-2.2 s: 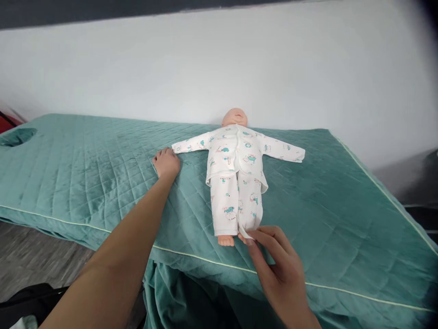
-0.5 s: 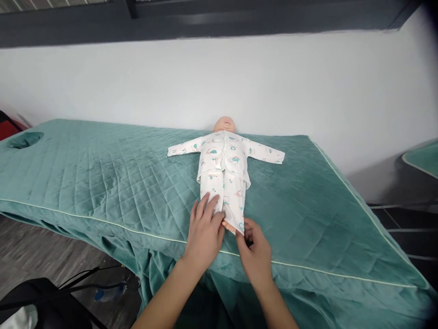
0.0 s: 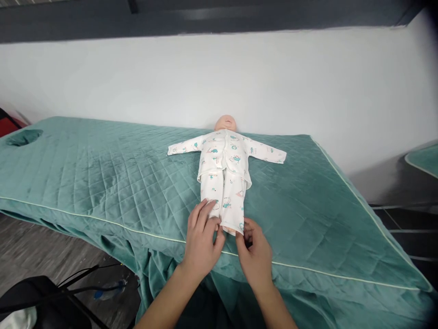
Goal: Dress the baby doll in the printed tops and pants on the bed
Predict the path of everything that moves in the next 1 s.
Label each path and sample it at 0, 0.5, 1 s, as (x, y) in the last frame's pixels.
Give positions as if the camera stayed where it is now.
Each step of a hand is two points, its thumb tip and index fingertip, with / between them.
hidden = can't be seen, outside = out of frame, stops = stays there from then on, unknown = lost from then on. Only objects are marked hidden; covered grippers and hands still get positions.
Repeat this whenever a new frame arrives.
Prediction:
left hand: (218, 227)/(222, 224) (209, 229)/(207, 217) (209, 226)/(207, 218)
right hand: (239, 229)/(239, 219) (230, 234)/(238, 213) (220, 219)/(217, 219)

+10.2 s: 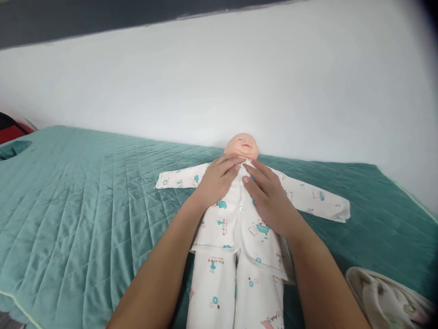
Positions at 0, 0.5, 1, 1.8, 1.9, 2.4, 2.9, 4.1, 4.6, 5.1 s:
left hand: (237, 165)/(251, 162) (237, 166)/(251, 164) (238, 166)/(251, 167) (241, 170)/(242, 176) (242, 174)/(243, 179) (243, 181)/(249, 180) (244, 183)/(247, 182) (245, 185)/(247, 182) (246, 186)/(246, 183) (246, 185)/(253, 187)
right hand: (244, 180)/(238, 168) (246, 177)/(245, 165) (246, 175)/(247, 164) (255, 176)/(257, 174) (255, 178)/(258, 179) (248, 198)/(251, 184) (249, 196)/(246, 187) (249, 197)/(247, 187) (250, 196)/(254, 185) (252, 195)/(256, 187)

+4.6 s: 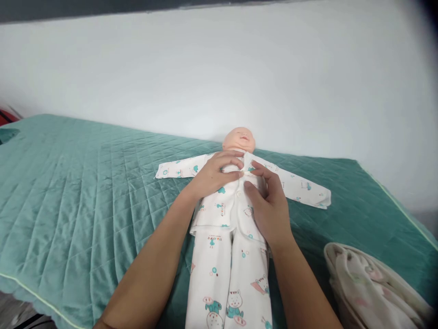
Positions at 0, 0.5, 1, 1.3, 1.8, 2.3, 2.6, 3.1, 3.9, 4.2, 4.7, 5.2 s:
left hand: (244, 173)/(244, 172) (245, 172)/(250, 175) (248, 177)/(253, 177) (247, 182)/(244, 186) (241, 198)/(239, 195) (241, 197)/(237, 196) (239, 198)/(236, 197) (230, 196)/(233, 198) (237, 197)/(236, 199) (237, 197)/(235, 200) (234, 198)/(235, 201) (231, 197)/(235, 201)
right hand: (247, 183)/(251, 174) (249, 182)/(253, 175) (255, 178)/(256, 178) (258, 178)/(256, 184) (253, 183)/(245, 192) (250, 184)/(242, 194) (251, 186)/(243, 196) (248, 188)/(241, 200) (251, 183)/(243, 193) (249, 185)/(242, 194) (246, 187)/(241, 194) (239, 195)/(241, 197)

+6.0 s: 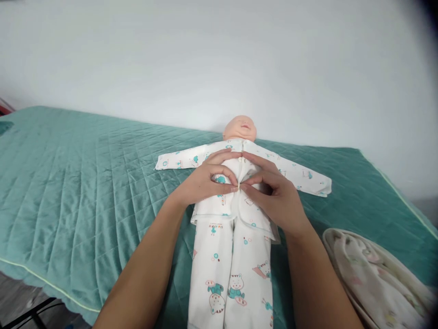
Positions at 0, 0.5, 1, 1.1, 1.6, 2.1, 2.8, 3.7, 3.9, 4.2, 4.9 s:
white printed baby top: (237, 192) (238, 194) (275, 187) (275, 187) (269, 186) (279, 185) (274, 186) (277, 185) (273, 184) (273, 185) (279, 185)
left hand: (238, 188)/(238, 189) (240, 189)/(238, 184) (230, 166)/(226, 168) (217, 155)/(215, 157) (217, 157)/(214, 160) (183, 154)/(182, 154) (203, 156)/(213, 146) (193, 154)/(200, 145) (200, 155)/(209, 145) (203, 154)/(211, 146) (195, 153)/(200, 147)
right hand: (243, 184)/(244, 189) (237, 187)/(241, 189) (284, 163)/(284, 172) (283, 164)/(286, 172) (261, 167)/(268, 166) (284, 170)/(289, 169) (268, 166)/(268, 162) (285, 170)/(284, 162) (275, 168)/(269, 155) (272, 167)/(266, 155) (293, 166)/(281, 157)

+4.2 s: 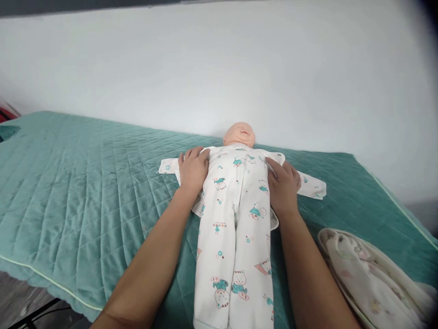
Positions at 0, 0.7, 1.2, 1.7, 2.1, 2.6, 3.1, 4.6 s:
white printed baby top: (272, 187) (277, 188) (276, 199) (278, 190) (201, 192) (203, 190) (212, 187) (276, 197)
white printed baby pants: (235, 242) (235, 242) (235, 242) (235, 242) (235, 242) (239, 240) (247, 243) (242, 246)
baby doll: (237, 200) (237, 200) (237, 200) (237, 200) (238, 195) (247, 197) (257, 195) (244, 202)
left hand: (205, 158)/(212, 150) (197, 157)/(202, 152) (200, 162)/(203, 150) (199, 161)/(203, 150) (199, 159)/(203, 150) (192, 154)/(199, 149) (187, 160)/(198, 152) (212, 164)/(220, 157)
right hand: (270, 170)/(264, 160) (290, 170)/(279, 161) (268, 172)/(271, 160) (276, 167)/(279, 150) (205, 158)/(204, 154) (206, 159)/(207, 153) (227, 147)/(230, 145) (287, 173)/(282, 163)

